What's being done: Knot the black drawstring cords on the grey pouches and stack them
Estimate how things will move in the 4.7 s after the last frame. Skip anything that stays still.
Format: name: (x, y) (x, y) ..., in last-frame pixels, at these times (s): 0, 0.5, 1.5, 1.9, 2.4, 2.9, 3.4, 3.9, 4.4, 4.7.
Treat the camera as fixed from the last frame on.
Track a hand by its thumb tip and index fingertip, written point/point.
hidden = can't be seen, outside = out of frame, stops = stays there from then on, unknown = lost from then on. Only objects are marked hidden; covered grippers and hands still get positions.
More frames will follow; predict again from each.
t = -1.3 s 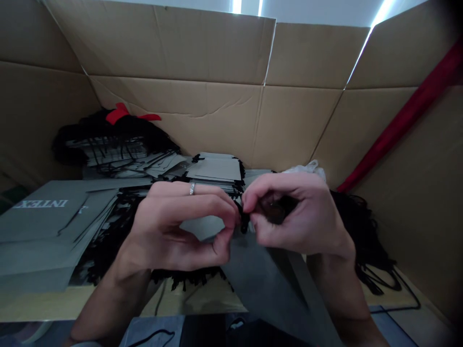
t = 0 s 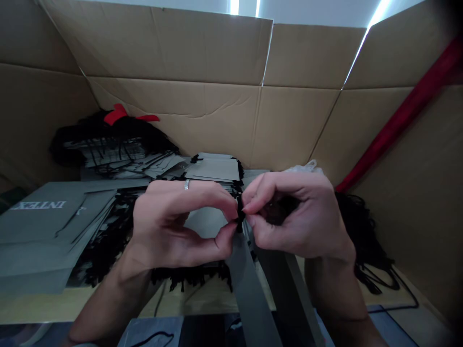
grey INTEX pouch with black drawstring: (250, 287) (245, 284) (241, 277) (232, 282) (245, 276) (232, 277) (247, 270) (241, 276) (238, 278) (235, 280)
grey fabric pouch: (288, 294) (277, 274) (266, 262) (269, 276) (267, 266) (260, 243) (286, 263) (287, 263) (279, 248) (274, 240)
left hand: (238, 218)/(235, 221) (236, 220)/(238, 227) (238, 209)/(240, 223) (242, 211)/(239, 215) (242, 211)/(243, 214) (257, 212)/(246, 186) (247, 200)/(249, 188) (243, 205)/(245, 199) stops
right hand: (249, 215)/(252, 221) (254, 212)/(247, 215) (249, 204)/(247, 211) (253, 208)/(254, 208) (256, 201)/(254, 207) (254, 194)/(254, 199) (244, 202)/(252, 192) (250, 201)/(252, 200) (248, 199)/(252, 201) (241, 204)/(245, 198)

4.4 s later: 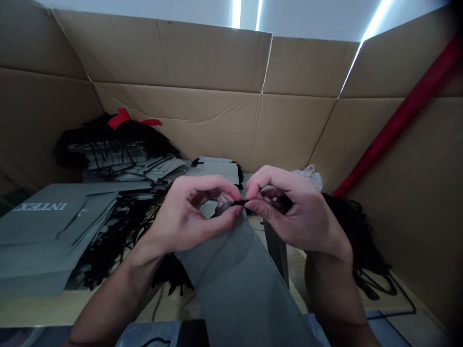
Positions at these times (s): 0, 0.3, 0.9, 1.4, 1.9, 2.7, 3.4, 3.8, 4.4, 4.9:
grey INTEX pouch with black drawstring: (237, 280) (235, 281) (244, 271) (207, 275) (213, 275) (214, 283) (217, 277) (219, 271) (216, 268) (212, 269)
grey fabric pouch: (277, 251) (272, 243) (268, 238) (270, 266) (272, 266) (279, 270) (279, 269) (280, 270) (278, 267) (281, 266)
left hand: (241, 209)/(244, 204) (243, 208)/(243, 204) (244, 210)/(244, 203) (248, 207)/(242, 212) (243, 206)/(245, 205) (244, 216)/(246, 224) (248, 216)/(251, 225) (248, 216)/(246, 224) (242, 215)/(238, 229) (242, 216)/(236, 231)
right hand: (247, 203)/(251, 206) (240, 208)/(244, 202) (240, 197)/(254, 196) (239, 202)/(255, 199) (243, 203)/(262, 196) (241, 205)/(260, 202) (244, 213)/(248, 200) (244, 214)/(252, 191) (248, 210)/(259, 198) (245, 215)/(244, 199)

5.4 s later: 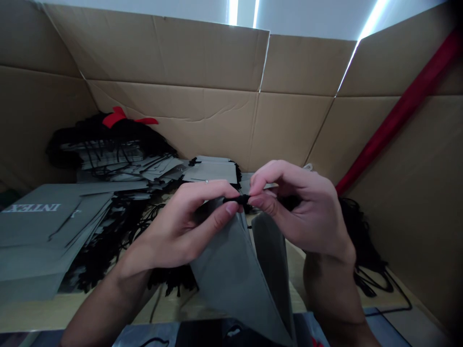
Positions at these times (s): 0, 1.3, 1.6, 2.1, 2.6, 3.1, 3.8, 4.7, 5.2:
grey INTEX pouch with black drawstring: (230, 265) (213, 279) (198, 287) (217, 283) (229, 266) (226, 271) (228, 267) (228, 252) (234, 245)
grey fabric pouch: (273, 260) (269, 266) (256, 259) (261, 266) (267, 263) (278, 275) (278, 255) (276, 255) (275, 250)
left hand: (238, 208)/(245, 212) (229, 210)/(228, 225) (236, 212)/(236, 228) (237, 216)/(230, 234) (240, 219)/(232, 239) (236, 220)/(228, 237) (240, 207)/(242, 210) (239, 203)/(244, 210) (237, 201)/(243, 207)
right hand: (244, 207)/(252, 202) (229, 225)/(234, 207) (233, 213)/(242, 210) (235, 234)/(245, 210) (225, 241)/(244, 224) (229, 260)/(236, 208) (237, 215)/(256, 192) (253, 190)/(257, 192) (249, 198)/(248, 183)

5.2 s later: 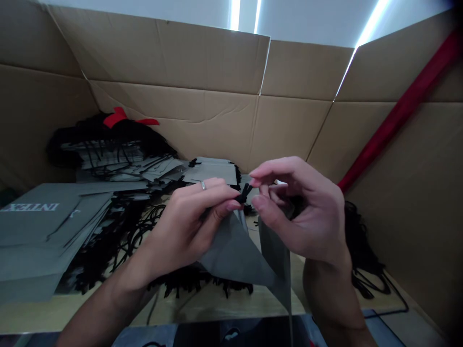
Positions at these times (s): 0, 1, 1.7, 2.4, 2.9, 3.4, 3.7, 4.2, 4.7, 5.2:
grey INTEX pouch with black drawstring: (235, 246) (229, 238) (231, 246) (238, 272) (244, 277) (229, 267) (235, 257) (241, 255) (249, 258) (252, 255)
grey fabric pouch: (276, 251) (270, 260) (276, 270) (281, 280) (272, 267) (277, 272) (279, 273) (279, 276) (303, 302) (306, 303)
left hand: (239, 202)/(245, 208) (238, 200)/(242, 195) (235, 202)/(249, 198) (226, 210)/(243, 214) (238, 203)/(242, 201) (246, 219)/(245, 231) (240, 216)/(241, 227) (239, 215)/(242, 218) (239, 228)/(240, 228) (243, 217)/(250, 219)
right hand: (251, 199)/(250, 185) (251, 202)/(254, 203) (251, 204)/(249, 203) (250, 215)/(248, 212) (250, 208)/(252, 204) (234, 231)/(239, 212) (230, 221)/(243, 215) (233, 215)/(242, 218) (228, 231)/(237, 227) (232, 237)/(248, 225)

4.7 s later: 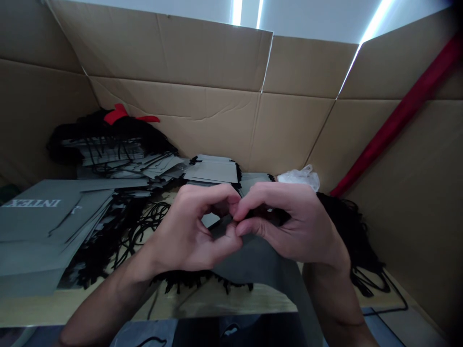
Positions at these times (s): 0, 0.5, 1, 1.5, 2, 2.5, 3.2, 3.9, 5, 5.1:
grey INTEX pouch with black drawstring: (250, 255) (253, 252) (244, 274) (231, 277) (221, 271) (230, 278) (240, 294) (239, 265) (209, 280) (225, 262)
grey fabric pouch: (304, 299) (307, 299) (299, 289) (287, 282) (279, 271) (299, 287) (322, 296) (296, 286) (292, 276) (290, 272)
left hand: (240, 225)/(241, 225) (243, 214)/(250, 216) (246, 226)/(249, 225) (245, 219)/(247, 226) (241, 213)/(236, 232) (240, 218)/(234, 239) (246, 239)/(231, 261) (246, 224)/(236, 246) (241, 198)/(238, 219) (234, 185)/(231, 200)
right hand: (228, 228)/(238, 224) (233, 234)/(248, 222) (236, 251)/(248, 233) (239, 217)/(245, 223) (237, 220)/(246, 213) (251, 238)/(251, 215) (262, 229)/(261, 219) (248, 233)/(258, 216) (252, 201)/(258, 189) (244, 209)/(258, 193)

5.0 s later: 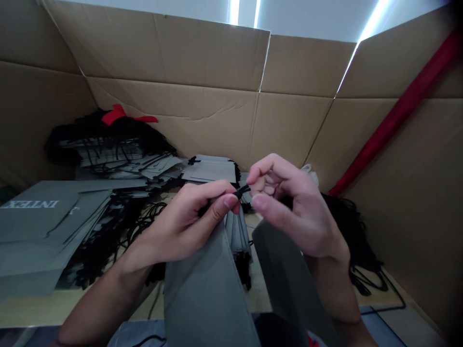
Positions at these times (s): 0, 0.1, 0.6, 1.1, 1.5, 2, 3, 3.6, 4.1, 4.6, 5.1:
grey INTEX pouch with black drawstring: (204, 280) (220, 261) (214, 182) (228, 217) (234, 234) (237, 232) (239, 231) (244, 239) (251, 255) (244, 272) (253, 269)
grey fabric pouch: (286, 275) (283, 271) (293, 288) (273, 255) (301, 276) (297, 249) (294, 215) (297, 262) (303, 279) (295, 273) (289, 282)
left hand: (237, 198)/(234, 218) (230, 184)/(227, 199) (159, 134)/(172, 152) (212, 164)/(216, 152) (238, 197)/(249, 204) (247, 206)/(253, 198) (248, 201)/(242, 193) (233, 210)/(243, 210) (232, 219)/(241, 219) (232, 213)/(239, 211) (233, 232)/(243, 229)
right hand: (247, 200)/(253, 188) (238, 209)/(253, 193) (230, 226)/(209, 195) (236, 192)/(244, 204) (232, 212)/(246, 213) (246, 189)/(251, 197) (252, 197)/(248, 199) (252, 208)/(249, 205) (251, 215)/(244, 216) (248, 211)/(247, 207) (252, 216)/(250, 216)

